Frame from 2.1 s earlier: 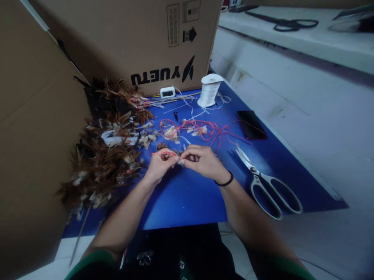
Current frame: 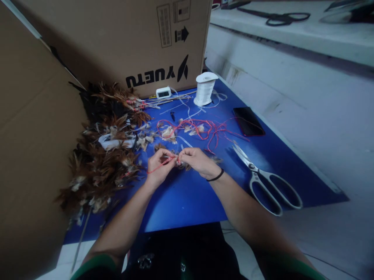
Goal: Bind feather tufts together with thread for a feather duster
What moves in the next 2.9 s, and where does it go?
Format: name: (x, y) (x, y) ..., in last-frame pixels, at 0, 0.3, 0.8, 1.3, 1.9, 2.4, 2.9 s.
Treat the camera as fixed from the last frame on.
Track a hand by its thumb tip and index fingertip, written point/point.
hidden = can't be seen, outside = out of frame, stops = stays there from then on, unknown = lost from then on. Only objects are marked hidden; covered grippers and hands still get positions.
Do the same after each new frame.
short piece of pink string: (164, 163) (164, 164) (163, 164) (162, 163) (160, 160) stops
left hand: (178, 159)/(172, 157) (178, 158)/(172, 156) (177, 159)/(170, 154) (177, 157)/(169, 154) (173, 155)/(166, 153) (172, 153)/(163, 153) (170, 152)/(162, 152)

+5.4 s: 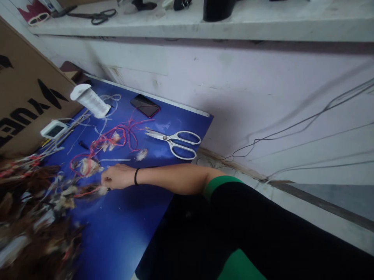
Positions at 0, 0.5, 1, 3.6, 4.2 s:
large silver scissors: (174, 141) (174, 141) (174, 141) hidden (140, 269)
small feather tuft with pink binding: (103, 189) (103, 191) (101, 183) (88, 198) (99, 215)
short piece of pink string: hidden hidden (46, 198) (85, 217) (72, 250)
right hand: (108, 183)/(108, 188) (108, 185)/(107, 190) (87, 186)/(97, 187) unknown

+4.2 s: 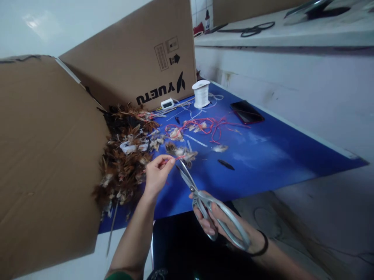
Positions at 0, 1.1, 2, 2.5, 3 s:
large silver scissors: (205, 205) (188, 219) (185, 221) (183, 220) (187, 231)
small feather tuft with pink binding: (184, 158) (168, 182) (159, 183) (145, 175) (145, 175)
short piece of pink string: (167, 163) (157, 193) (153, 196) (142, 201) hidden
left hand: (174, 160)/(173, 160) (163, 191)/(163, 193) (160, 198)/(161, 199) (149, 197)/(150, 198) (153, 188)/(152, 180)
right hand: (211, 203)/(195, 200) (181, 216)/(181, 220) (179, 219)/(177, 222) (180, 215)/(175, 223) (179, 236)/(178, 234)

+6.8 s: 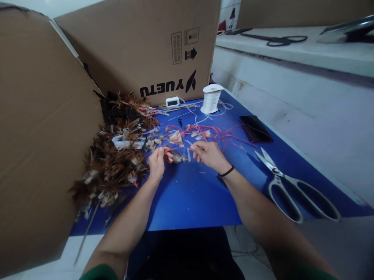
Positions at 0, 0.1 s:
short piece of pink string: (177, 149) (190, 143)

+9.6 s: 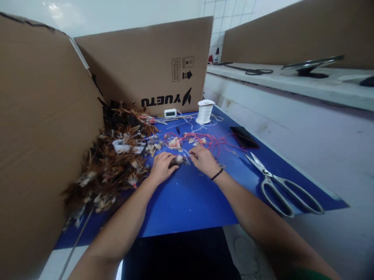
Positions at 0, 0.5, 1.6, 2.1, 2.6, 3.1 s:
short piece of pink string: (192, 156) (186, 155) (181, 157) stops
left hand: (178, 166)/(177, 158) (174, 161)/(175, 161) (174, 160)/(176, 159) (173, 159)/(175, 159) stops
right hand: (192, 155)/(189, 155) (186, 161)/(181, 155) (184, 158)/(180, 160) (182, 161)/(177, 158) (183, 159)/(182, 162) (183, 158)/(183, 164)

